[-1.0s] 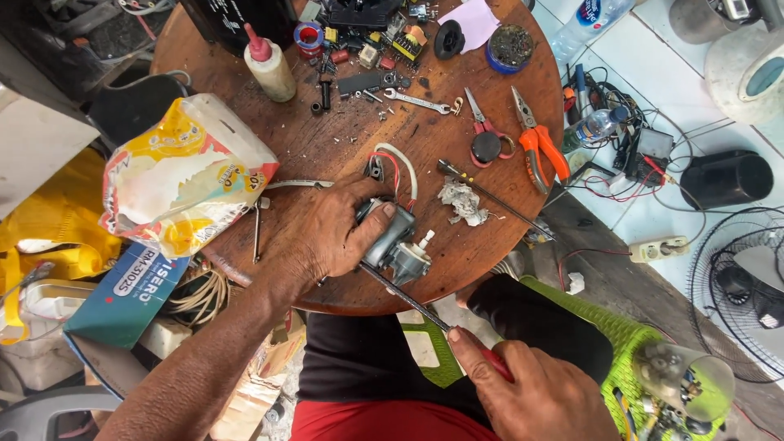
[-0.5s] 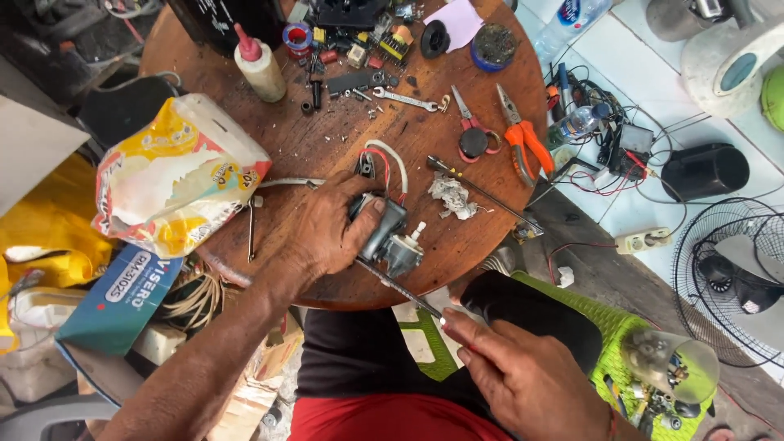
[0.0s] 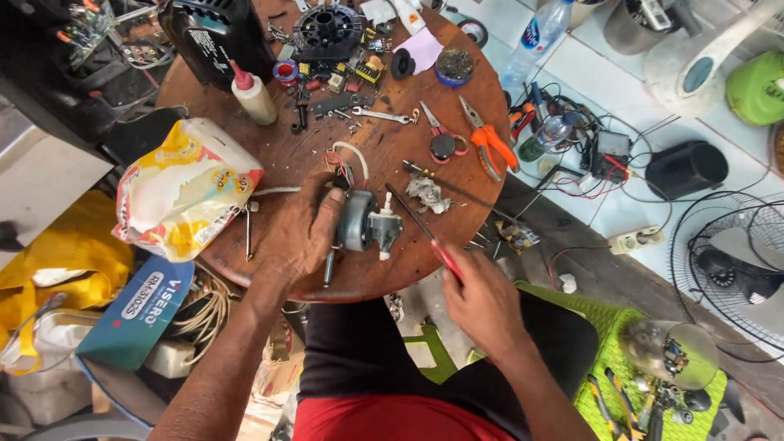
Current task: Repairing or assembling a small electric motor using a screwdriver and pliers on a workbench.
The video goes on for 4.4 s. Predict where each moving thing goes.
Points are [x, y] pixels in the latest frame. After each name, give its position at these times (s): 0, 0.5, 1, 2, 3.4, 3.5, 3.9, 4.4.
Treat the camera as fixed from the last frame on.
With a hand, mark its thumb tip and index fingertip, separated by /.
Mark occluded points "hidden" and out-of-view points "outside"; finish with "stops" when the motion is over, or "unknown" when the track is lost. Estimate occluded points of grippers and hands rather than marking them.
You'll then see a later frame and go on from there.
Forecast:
red-handled metal file: [429, 236] [408, 202] [409, 200] [400, 279] [432, 216] [434, 217] [426, 216] [398, 196]
left hand: [334, 191]/[335, 175] [304, 237]/[305, 220] [303, 237]/[311, 259] [314, 272]/[308, 262] [307, 264]/[301, 267] [302, 259]/[299, 275] [314, 268]/[303, 265] [306, 264]/[302, 286]
right hand: [448, 273]/[447, 242] [428, 240]/[426, 218] [431, 244]/[430, 221] [406, 306]/[415, 267] [448, 261]/[455, 232] [450, 260]/[456, 232] [442, 254]/[450, 227] [413, 233]/[421, 204]

